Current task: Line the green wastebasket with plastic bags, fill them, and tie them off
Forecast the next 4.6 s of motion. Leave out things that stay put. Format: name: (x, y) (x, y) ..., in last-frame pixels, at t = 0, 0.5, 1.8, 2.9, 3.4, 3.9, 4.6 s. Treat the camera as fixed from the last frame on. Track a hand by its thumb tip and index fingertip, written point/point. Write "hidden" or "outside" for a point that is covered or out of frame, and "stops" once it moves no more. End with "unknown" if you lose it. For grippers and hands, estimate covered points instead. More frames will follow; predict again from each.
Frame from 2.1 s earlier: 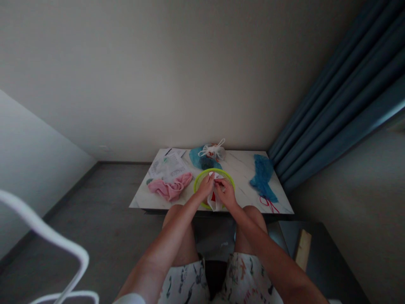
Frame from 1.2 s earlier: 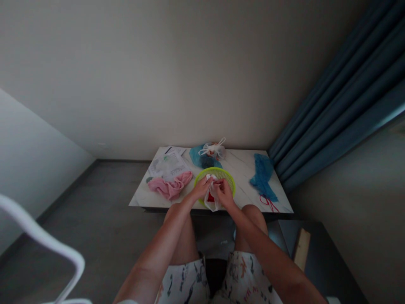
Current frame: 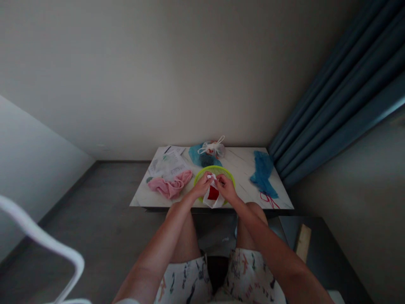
white drawstring plastic bag with red contents: (214, 192) (213, 192) (215, 189) (214, 187) (214, 188) (214, 182) (232, 143)
left hand: (213, 178)/(213, 177) (212, 175)/(215, 178) (212, 183)/(213, 177) (198, 188)/(199, 194) (202, 192)/(199, 185) (194, 186)/(191, 177) (201, 185)/(201, 176)

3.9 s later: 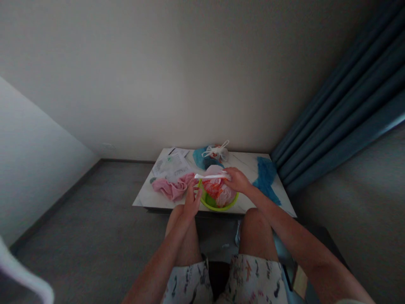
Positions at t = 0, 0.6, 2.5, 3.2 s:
white drawstring plastic bag with red contents: (218, 186) (237, 148) (234, 163) (234, 163)
pink cloth: (173, 187) (173, 187) (186, 175) (227, 205)
left hand: (199, 189)/(196, 180) (206, 188)/(205, 179) (180, 172)/(177, 158) (228, 199)/(224, 182)
right hand: (223, 181)/(220, 173) (238, 143)/(241, 141) (223, 207)/(241, 179) (243, 193)/(227, 185)

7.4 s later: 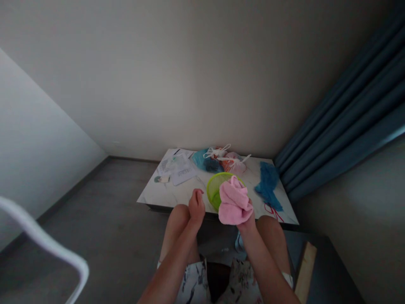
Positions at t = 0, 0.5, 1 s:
pink cloth: hidden (207, 192) (174, 169)
left hand: (209, 194)/(210, 196) (205, 203)/(209, 194) (179, 176)/(168, 169)

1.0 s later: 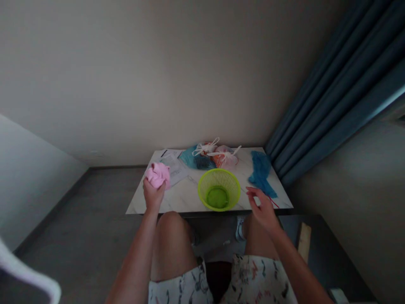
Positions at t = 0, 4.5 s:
pink cloth: (158, 175) (173, 189)
blue plastic bag with red drawstring: (261, 174) (222, 196)
right hand: (249, 197)/(245, 190) (243, 203)/(240, 204)

